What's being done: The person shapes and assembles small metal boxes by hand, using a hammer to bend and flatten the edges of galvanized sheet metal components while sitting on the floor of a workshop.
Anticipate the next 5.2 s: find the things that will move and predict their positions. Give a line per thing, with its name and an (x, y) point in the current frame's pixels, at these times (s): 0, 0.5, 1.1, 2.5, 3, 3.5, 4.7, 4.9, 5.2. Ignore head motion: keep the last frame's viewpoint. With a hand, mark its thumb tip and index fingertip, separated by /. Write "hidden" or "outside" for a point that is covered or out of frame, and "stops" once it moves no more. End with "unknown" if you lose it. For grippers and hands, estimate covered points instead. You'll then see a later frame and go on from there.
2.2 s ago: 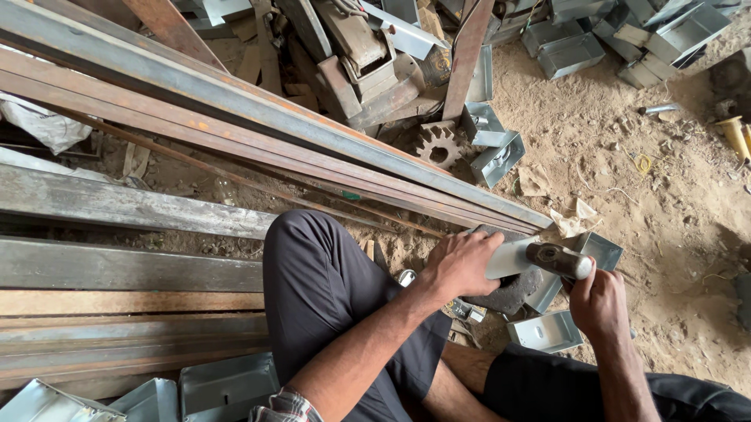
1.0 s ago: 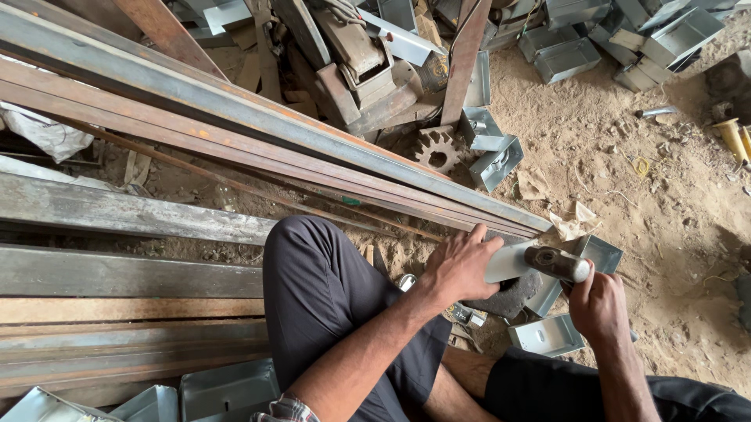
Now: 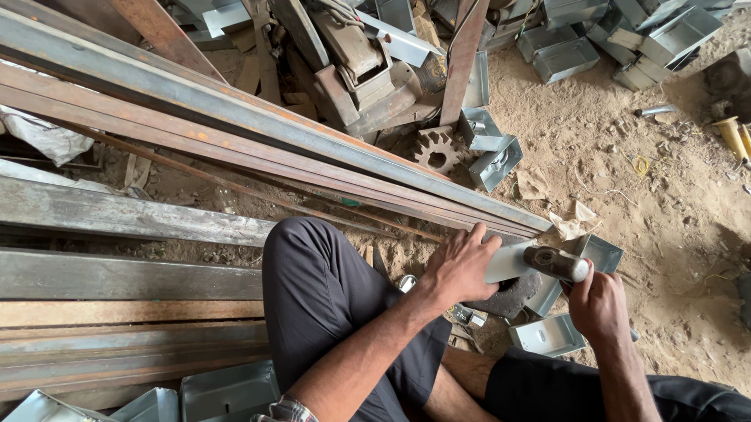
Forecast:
left hand: (493, 286)/(489, 245) (492, 286)/(488, 246) (490, 285)/(490, 247) (509, 282)/(487, 250) (507, 282)/(489, 249) (508, 284)/(488, 251) (500, 284)/(489, 249) stops

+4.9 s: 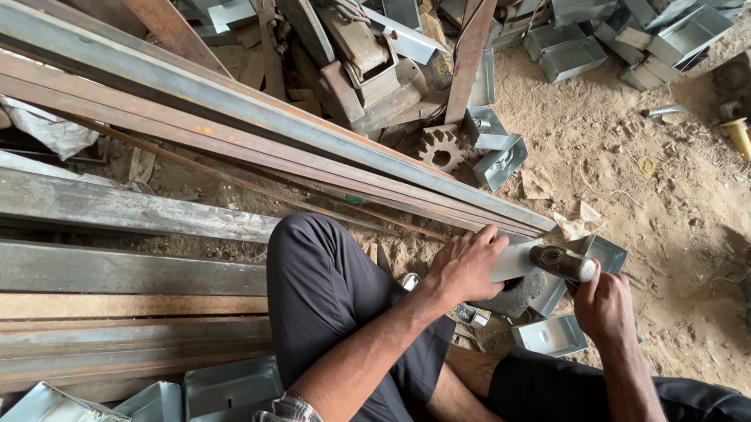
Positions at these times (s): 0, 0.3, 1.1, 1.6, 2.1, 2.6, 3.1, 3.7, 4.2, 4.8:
right hand: (590, 265)/(571, 277) (590, 265)/(571, 280) (591, 267)/(573, 277) (592, 266)/(572, 279) (591, 267)/(575, 279) (590, 267)/(573, 279) (592, 266)/(573, 280) (591, 266)/(572, 279) (590, 265)/(572, 281) (600, 262)/(586, 284)

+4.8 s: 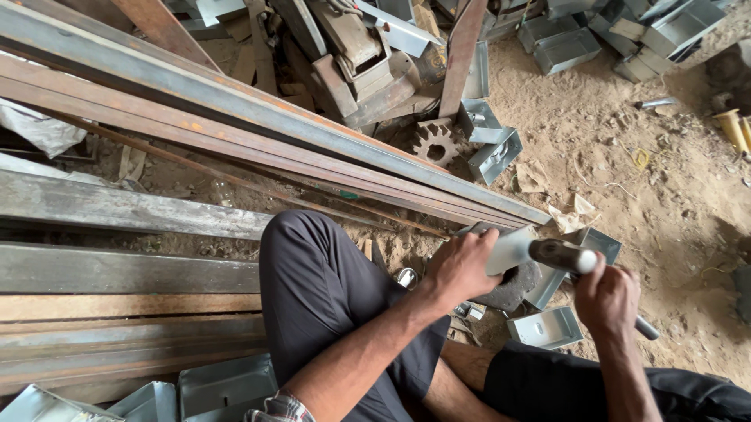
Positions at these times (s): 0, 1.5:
metal-handled hammer: (564, 256) (614, 236)
galvanized sheet metal box: (503, 251) (525, 258)
left hand: (508, 274)/(489, 244) (520, 295)/(506, 211)
right hand: (592, 259)/(579, 281) (644, 252)/(609, 273)

